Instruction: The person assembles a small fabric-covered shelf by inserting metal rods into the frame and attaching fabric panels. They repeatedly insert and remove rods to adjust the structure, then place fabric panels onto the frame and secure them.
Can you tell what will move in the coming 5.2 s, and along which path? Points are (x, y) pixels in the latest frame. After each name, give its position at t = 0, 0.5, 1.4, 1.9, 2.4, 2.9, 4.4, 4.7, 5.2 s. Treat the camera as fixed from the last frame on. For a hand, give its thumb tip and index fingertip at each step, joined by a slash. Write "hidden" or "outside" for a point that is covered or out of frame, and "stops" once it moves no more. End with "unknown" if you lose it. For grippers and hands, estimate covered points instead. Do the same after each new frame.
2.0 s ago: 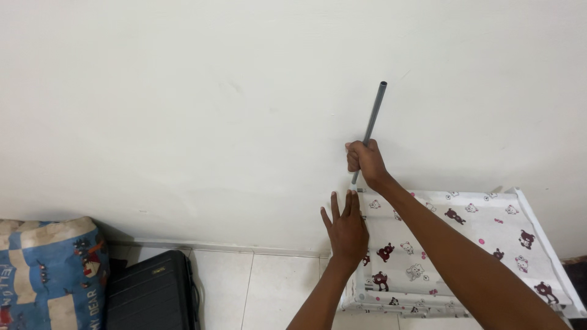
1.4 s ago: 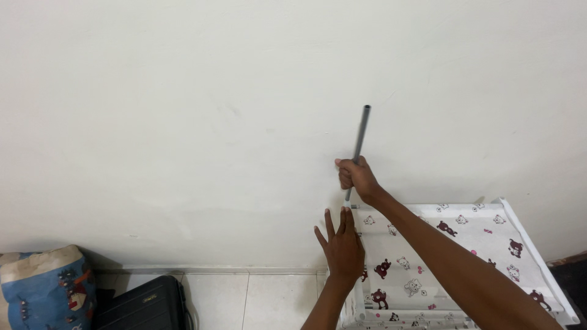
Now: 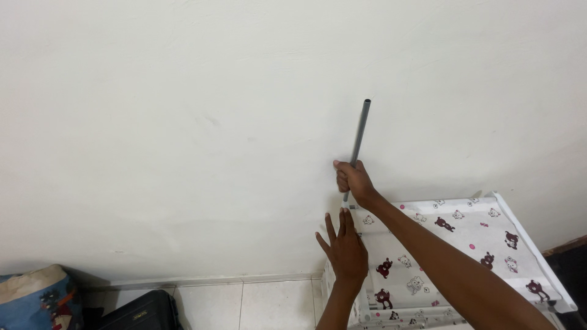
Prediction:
gray metal rod: (357, 150) (365, 153) (429, 182) (437, 224) (533, 275) outside hidden hidden hidden
left hand: (354, 238)/(344, 211) (358, 238)/(347, 211) (350, 196)/(357, 195) (358, 208)/(353, 194) (415, 227)/(406, 219) (516, 308)/(491, 250) unknown
right hand: (336, 159)/(352, 174) (346, 168)/(356, 180) (430, 172)/(415, 180) (519, 240)/(535, 239) outside outside unknown

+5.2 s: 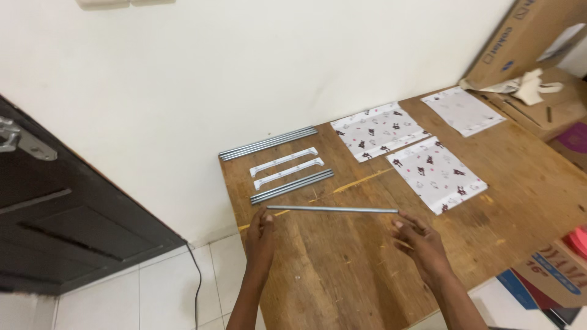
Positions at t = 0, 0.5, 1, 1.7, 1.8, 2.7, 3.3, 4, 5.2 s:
gray metal rod: (332, 209) (300, 190) (296, 191) (297, 189) (297, 189) (297, 189) (297, 189) hidden hidden
left hand: (271, 218)/(265, 206) (263, 217)/(251, 208) (260, 211)/(251, 208) (261, 204)/(248, 204) (260, 206)/(249, 205) (266, 155)/(235, 144) outside unknown
right hand: (401, 223)/(398, 213) (349, 182)/(345, 177) (337, 181)/(334, 178) (340, 180)/(339, 172) (341, 181)/(338, 174) (334, 133)/(329, 118) (189, 229)/(171, 211) unknown

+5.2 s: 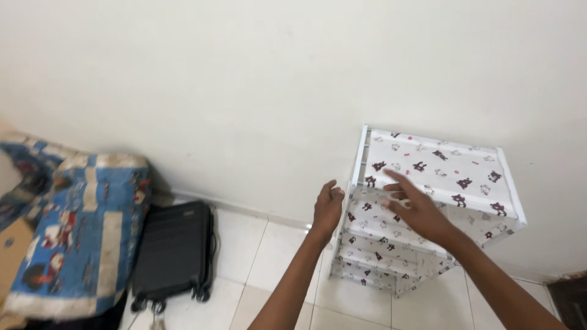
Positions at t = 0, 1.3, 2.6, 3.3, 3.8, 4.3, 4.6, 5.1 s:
bear-print fabric shelf with rods: (436, 172) (436, 172) (436, 172) (436, 172) (436, 172) (404, 165) (404, 167) (399, 166)
white plastic side bracket: (360, 157) (360, 157) (360, 157) (360, 157) (360, 157) (346, 144) (346, 151) (343, 148)
left hand: (340, 193)/(334, 183) (355, 197)/(356, 208) (474, 217)/(466, 218) (485, 186)/(482, 177) (480, 151)/(461, 155) (467, 156)/(454, 160) (466, 156)/(451, 159) (463, 158)/(447, 159)
right hand: (386, 201)/(386, 171) (364, 193)/(350, 185) (463, 224)/(467, 230) (488, 228)/(480, 221) (469, 169)/(467, 157) (456, 167)/(452, 172) (448, 170)/(446, 173) (444, 174)/(444, 177)

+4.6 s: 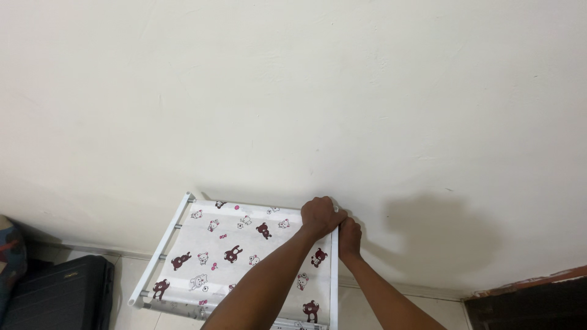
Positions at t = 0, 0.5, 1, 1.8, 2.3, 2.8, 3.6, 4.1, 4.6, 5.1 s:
bear-print fabric shelf with rods: (243, 257) (240, 253) (254, 247) (213, 306) (210, 308) (206, 296) (149, 295) (72, 320) outside outside
white plastic side bracket: (160, 248) (161, 242) (170, 250) (134, 284) (157, 297) (167, 293) (143, 282) (112, 287) outside outside
left hand: (343, 212)/(329, 216) (341, 215)/(327, 215) (343, 183)/(327, 195) (215, 229)/(216, 228) (188, 240)/(197, 236) (178, 241)/(180, 230) (193, 239)/(194, 239) (158, 224)/(191, 234) (121, 229)/(151, 218) (159, 264)/(208, 260)
right hand: (339, 222)/(339, 227) (336, 228)/(336, 232) (335, 223)/(332, 218) (297, 223)/(296, 216) (184, 235)/(204, 241) (186, 232)/(207, 235) (172, 202)/(192, 211) (191, 189)/(213, 198) (302, 234)/(343, 205) outside

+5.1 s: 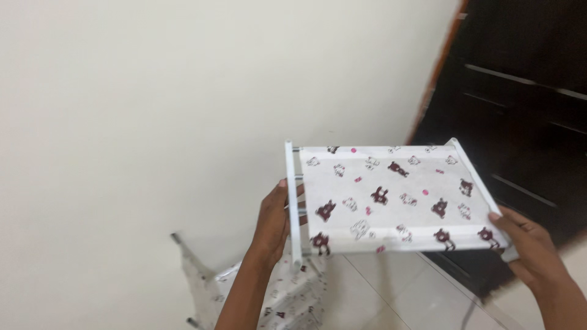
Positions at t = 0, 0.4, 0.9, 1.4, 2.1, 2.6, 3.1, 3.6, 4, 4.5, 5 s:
bear-print fabric shelf with rods: (387, 197) outside outside hidden hidden hidden outside outside outside outside hidden
white plastic side bracket: (293, 204) (459, 192) outside outside hidden outside outside outside outside outside outside
left hand: (284, 183)/(299, 180) (470, 220)/(463, 207) outside outside unknown
right hand: (492, 219)/(487, 212) outside outside unknown

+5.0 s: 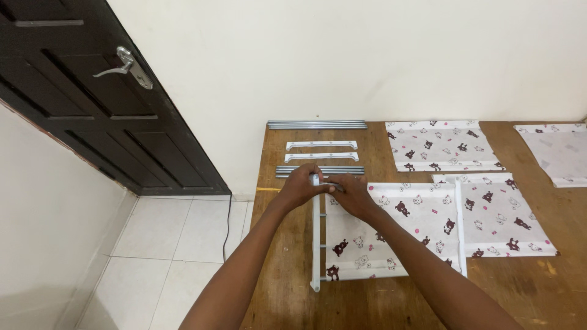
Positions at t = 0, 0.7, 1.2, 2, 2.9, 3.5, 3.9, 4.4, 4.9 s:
bear-print fabric shelf with rods: (390, 229) (388, 221) (376, 224) (375, 231) (377, 212) (377, 212) (375, 215) stops
white plastic side bracket: (316, 231) (311, 217) (311, 226) (304, 212) (311, 201) stops
left hand: (334, 191)/(319, 183) (312, 202)/(308, 196) (312, 207)/(313, 203) (315, 200)/(311, 194) (317, 214)/(316, 210) (322, 215)/(317, 206) (312, 213)/(310, 209) (317, 235)/(312, 237) (307, 225)/(301, 222)
right hand: (328, 189)/(324, 183) (325, 183)/(323, 179) (315, 210)/(317, 207) (317, 202)/(315, 199) (318, 215)/(316, 210) (320, 214)/(317, 210) (318, 228)/(317, 216) (319, 239)/(314, 231) (316, 247)/(313, 241)

